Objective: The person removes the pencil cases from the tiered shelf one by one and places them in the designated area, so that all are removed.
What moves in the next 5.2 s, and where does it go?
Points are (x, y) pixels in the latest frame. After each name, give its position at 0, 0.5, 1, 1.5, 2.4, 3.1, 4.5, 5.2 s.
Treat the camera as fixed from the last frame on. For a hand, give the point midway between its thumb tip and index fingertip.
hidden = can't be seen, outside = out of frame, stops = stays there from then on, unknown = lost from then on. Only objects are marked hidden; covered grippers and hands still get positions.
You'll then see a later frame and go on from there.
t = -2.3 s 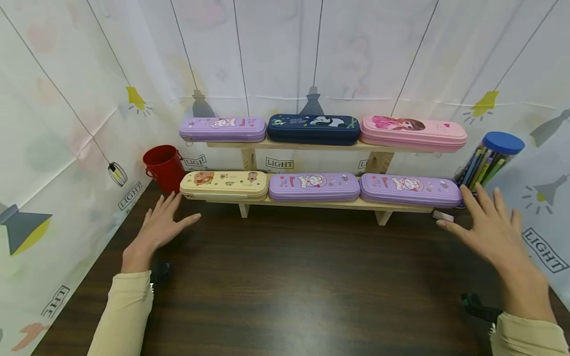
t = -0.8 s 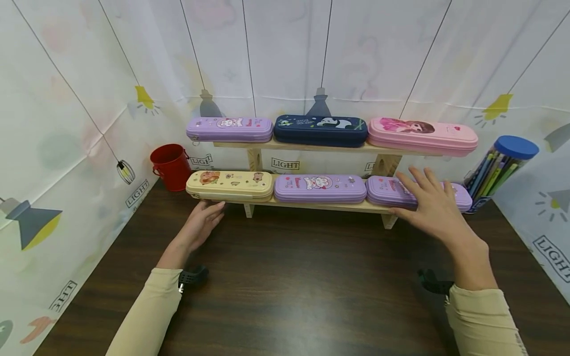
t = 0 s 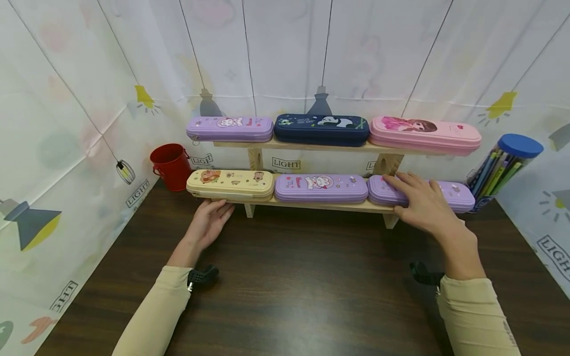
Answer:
purple bunny pencil case: (421, 194) (427, 201) (451, 215) (500, 235) (542, 284) (544, 291) (550, 293) (550, 293)
right hand: (395, 192) (397, 195) (419, 204) (460, 213) (519, 246) (513, 247) (359, 187) (304, 188)

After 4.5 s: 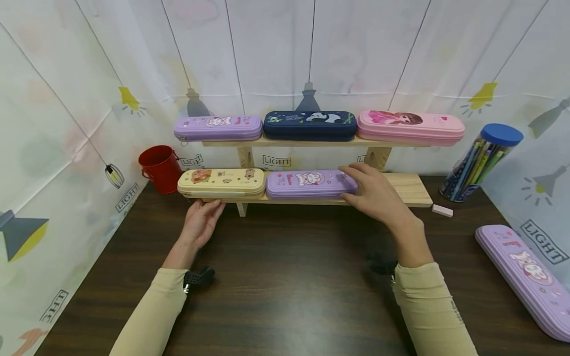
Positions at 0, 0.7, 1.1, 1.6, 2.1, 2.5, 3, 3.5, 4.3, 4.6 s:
purple bunny pencil case: (312, 183) (312, 184) (313, 184) (315, 189) (325, 202) (338, 215) (368, 235) (403, 255) (459, 262) (478, 266)
right hand: (349, 182) (295, 185) (295, 186) (298, 188) (306, 201) (317, 211) (346, 226) (379, 232) (435, 231) (455, 231)

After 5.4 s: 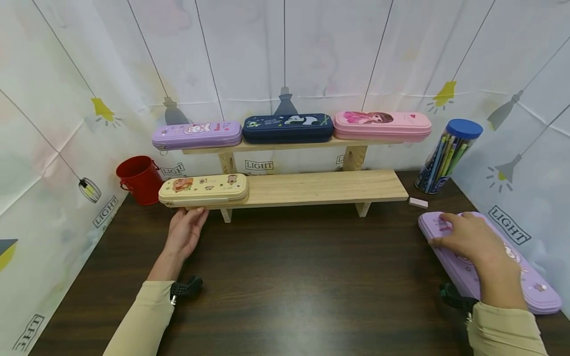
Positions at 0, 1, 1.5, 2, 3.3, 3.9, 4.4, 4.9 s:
cream yellow pencil case: (204, 189) (204, 189) (204, 189) (204, 189) (211, 189) (226, 191) (246, 193) (269, 196)
right hand: (440, 227) (367, 197) (323, 193) (294, 192) (234, 193) (246, 195) (258, 193) (279, 195)

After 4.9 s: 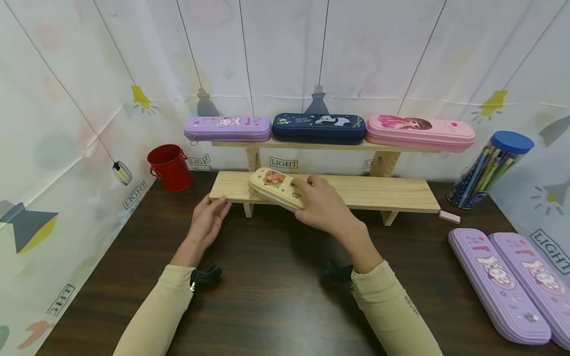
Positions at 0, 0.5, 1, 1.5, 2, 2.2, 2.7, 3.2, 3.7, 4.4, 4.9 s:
cream yellow pencil case: (293, 195) (313, 201) (328, 212) (347, 229) (379, 250) (391, 256) (419, 265) (441, 268) (459, 274) stops
right hand: (304, 195) (323, 201) (337, 210) (355, 227) (379, 245) (389, 249) (407, 253) (427, 249) (442, 251) (425, 199) (413, 163)

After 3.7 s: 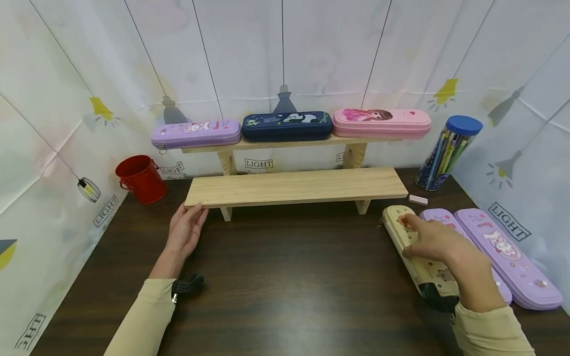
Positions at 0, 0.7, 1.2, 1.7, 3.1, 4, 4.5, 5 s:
pink princess pencil case: (382, 122) (382, 122) (382, 122) (381, 123) (389, 149) (370, 188) (355, 206) (338, 226)
right hand: (411, 234) (391, 187) (377, 154) (374, 123) (380, 139) (365, 174) (350, 192) (331, 213)

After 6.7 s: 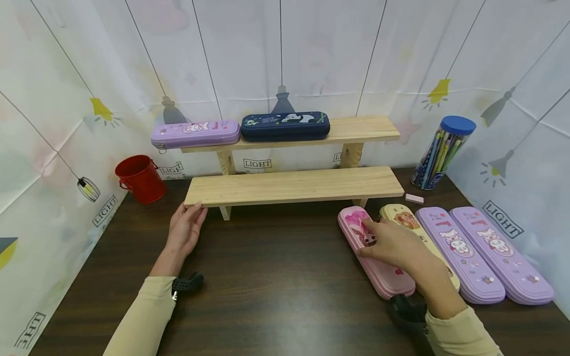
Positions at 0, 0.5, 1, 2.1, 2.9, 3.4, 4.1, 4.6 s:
navy panda pencil case: (285, 126) (285, 126) (285, 126) (285, 126) (286, 127) (288, 126) (297, 131) (304, 138)
right hand: (367, 236) (375, 236) (368, 229) (317, 173) (297, 132) (290, 131) (299, 131) (304, 138)

